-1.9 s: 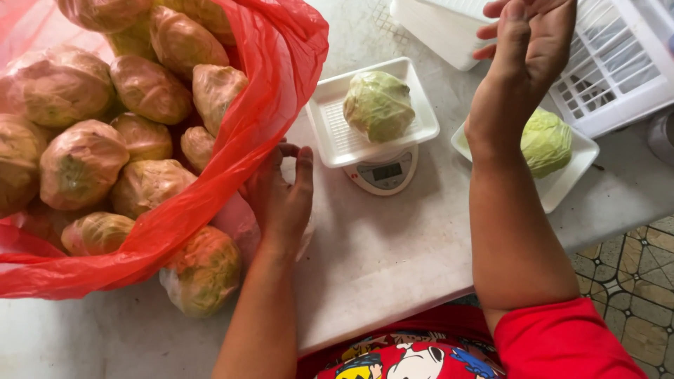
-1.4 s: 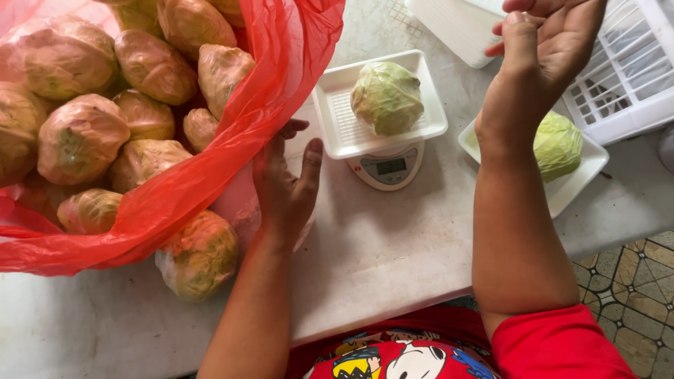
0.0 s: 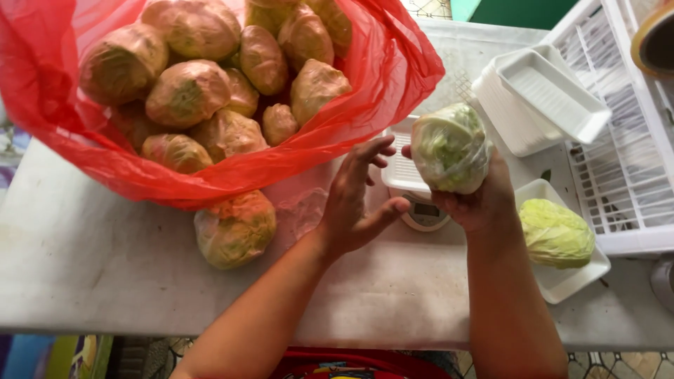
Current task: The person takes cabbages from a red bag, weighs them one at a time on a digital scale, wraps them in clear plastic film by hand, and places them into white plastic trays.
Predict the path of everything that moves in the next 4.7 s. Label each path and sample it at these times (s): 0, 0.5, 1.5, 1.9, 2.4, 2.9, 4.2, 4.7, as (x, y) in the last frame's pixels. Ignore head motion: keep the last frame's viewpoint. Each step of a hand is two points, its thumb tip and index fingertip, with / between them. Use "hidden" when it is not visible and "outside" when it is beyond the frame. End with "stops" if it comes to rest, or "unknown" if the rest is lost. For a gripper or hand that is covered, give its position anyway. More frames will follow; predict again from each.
small pale green cabbage: (451, 148) (380, 157) (376, 160) (386, 166) (375, 152) (377, 152) (385, 161) (396, 168)
clear plastic wrapper: (451, 148) (380, 157) (378, 158) (390, 162) (379, 151) (381, 152) (387, 159) (399, 166)
left hand: (407, 206)/(385, 137) (379, 181)/(366, 121) (362, 165)/(378, 122) (395, 178)/(390, 125) (413, 184)/(369, 119) (406, 181)/(361, 117) (412, 195)/(377, 131) (419, 203)/(390, 139)
right hand: (469, 136)/(426, 133) (409, 163)/(396, 150) (409, 172)/(406, 147) (415, 167)/(413, 161) (409, 161)/(406, 158) (400, 159)/(404, 153) (412, 164)/(413, 145) (432, 142)/(432, 151)

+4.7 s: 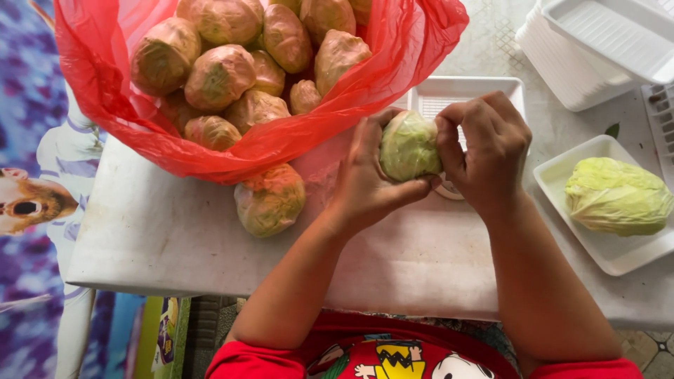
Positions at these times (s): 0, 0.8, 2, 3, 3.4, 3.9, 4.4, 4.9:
small pale green cabbage: (410, 146) (414, 160) (404, 175) (383, 171) (380, 176) (375, 159) (359, 141) (349, 149)
clear plastic wrapper: (413, 144) (414, 158) (405, 173) (392, 155) (383, 162) (384, 146) (380, 134) (361, 150)
left hand: (435, 183)/(402, 116) (428, 167)/(406, 124) (386, 140)/(395, 130) (367, 131)/(372, 124) (367, 128)/(368, 118) (344, 117)/(346, 114) (306, 107)/(307, 105) (295, 112)/(288, 106)
right hand: (448, 114)/(449, 125) (453, 114)/(454, 120) (447, 142)/(445, 149) (393, 151)/(394, 138) (383, 182)/(408, 168) (408, 149)/(442, 169) (450, 132)/(485, 145) (375, 185)/(392, 143)

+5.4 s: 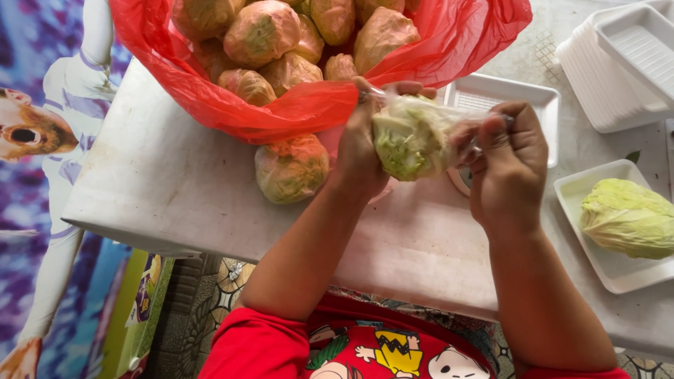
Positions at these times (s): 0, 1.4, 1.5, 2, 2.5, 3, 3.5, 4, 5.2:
small pale green cabbage: (409, 138) (407, 148) (410, 151) (535, 109) (546, 114) (467, 133) (450, 119) stops
clear plastic wrapper: (432, 124) (402, 85) (399, 83) (391, 98) (353, 140) (361, 152) stops
left hand: (357, 78)/(422, 86) (366, 81)/(386, 79) (365, 87)/(385, 84) (383, 118)/(388, 92) (404, 151)/(416, 141) (465, 150)/(456, 85) (419, 98)/(434, 91) (438, 107)/(433, 92) (457, 160)/(431, 79)
right hand: (494, 118)/(491, 121) (446, 137)/(423, 96) (419, 148)/(415, 92) (599, 110)/(550, 63) (624, 102)/(557, 68) (545, 106)/(493, 87) (470, 146)/(508, 90) (477, 127)/(493, 119) (493, 141)/(489, 116)

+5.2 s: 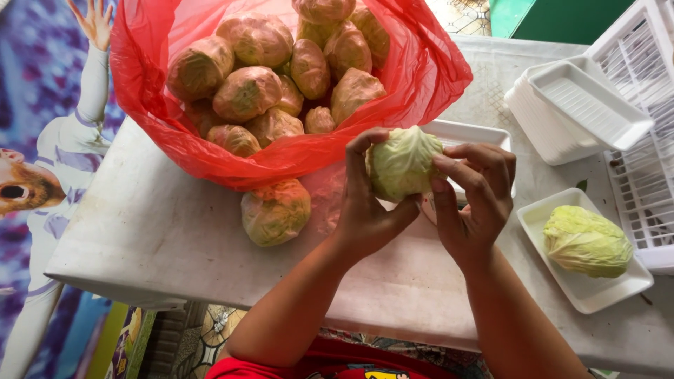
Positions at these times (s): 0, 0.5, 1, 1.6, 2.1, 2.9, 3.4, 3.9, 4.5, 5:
small pale green cabbage: (404, 164) (406, 165) (409, 160) (375, 161) (355, 162) (365, 169) (381, 191) (404, 180) (388, 171) (355, 165)
outer cabbage leaf: hidden hidden (409, 187) (401, 215) (413, 197) (411, 220) (417, 243) (432, 220) (506, 159) (353, 242)
left hand: (416, 196)/(386, 132) (418, 195)/(388, 128) (393, 158)/(390, 128) (343, 174)/(352, 124) (317, 152)/(351, 134) (322, 163)/(364, 147) (344, 162)/(400, 166) (374, 145)/(413, 152) (354, 142)/(400, 143) (321, 148)/(357, 128)
right hand: (438, 179)/(433, 160) (442, 169)/(437, 171) (451, 181)/(442, 188) (429, 241)/(426, 241) (420, 247)/(422, 214) (394, 215)/(411, 171) (405, 231)/(422, 209) (414, 213)/(421, 185) (496, 152)/(497, 138) (407, 190)/(409, 168)

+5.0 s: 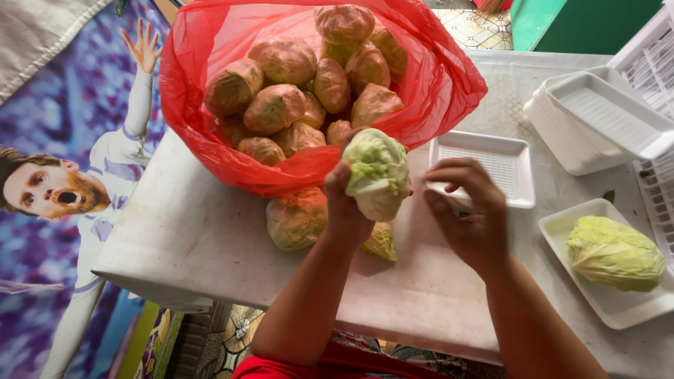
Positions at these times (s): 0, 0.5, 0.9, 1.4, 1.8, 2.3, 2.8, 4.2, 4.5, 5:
small pale green cabbage: (376, 174) (403, 184) (381, 164) (477, 164) (466, 168) (475, 164) (464, 171) (470, 173) stops
left hand: (343, 157)/(378, 138) (399, 171)/(398, 145) (354, 153)/(366, 133) (419, 196)/(417, 170) (416, 215)/(420, 196) (414, 212)/(419, 193) (417, 214)/(421, 193) (416, 211)/(420, 188) stops
right hand: (427, 197)/(428, 177) (461, 171)/(457, 179) (437, 190)/(434, 185) (492, 156)/(498, 138) (481, 163)/(488, 143) (454, 174)/(481, 139) (446, 193)/(467, 150) (514, 142)/(524, 133) (524, 144)/(519, 140) (501, 147)/(511, 141)

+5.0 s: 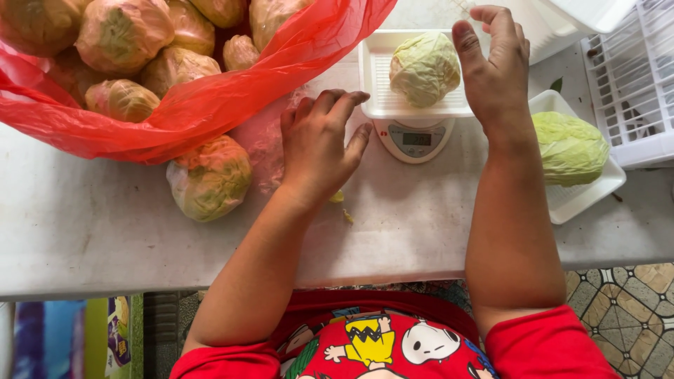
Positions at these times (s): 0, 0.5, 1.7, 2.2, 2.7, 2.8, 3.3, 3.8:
small pale green cabbage: (424, 69) (423, 63) (404, 86) (192, 187) (172, 205) (169, 208) outside outside
white plastic tray: (419, 75) (415, 70) (410, 82) (231, 163) (205, 188) (200, 193) outside outside
left hand: (368, 127)/(365, 98) (390, 116)/(359, 78) (349, 88)/(395, 85) (155, 240)/(172, 180) unknown
right hand: (460, 24)/(470, 17) (426, 46)/(469, 11) (427, 76)/(430, 28) (504, 7)/outside (578, 101)/(616, 52) (560, 122)/(592, 70) (544, 123)/(566, 69) (539, 117)/(567, 67)

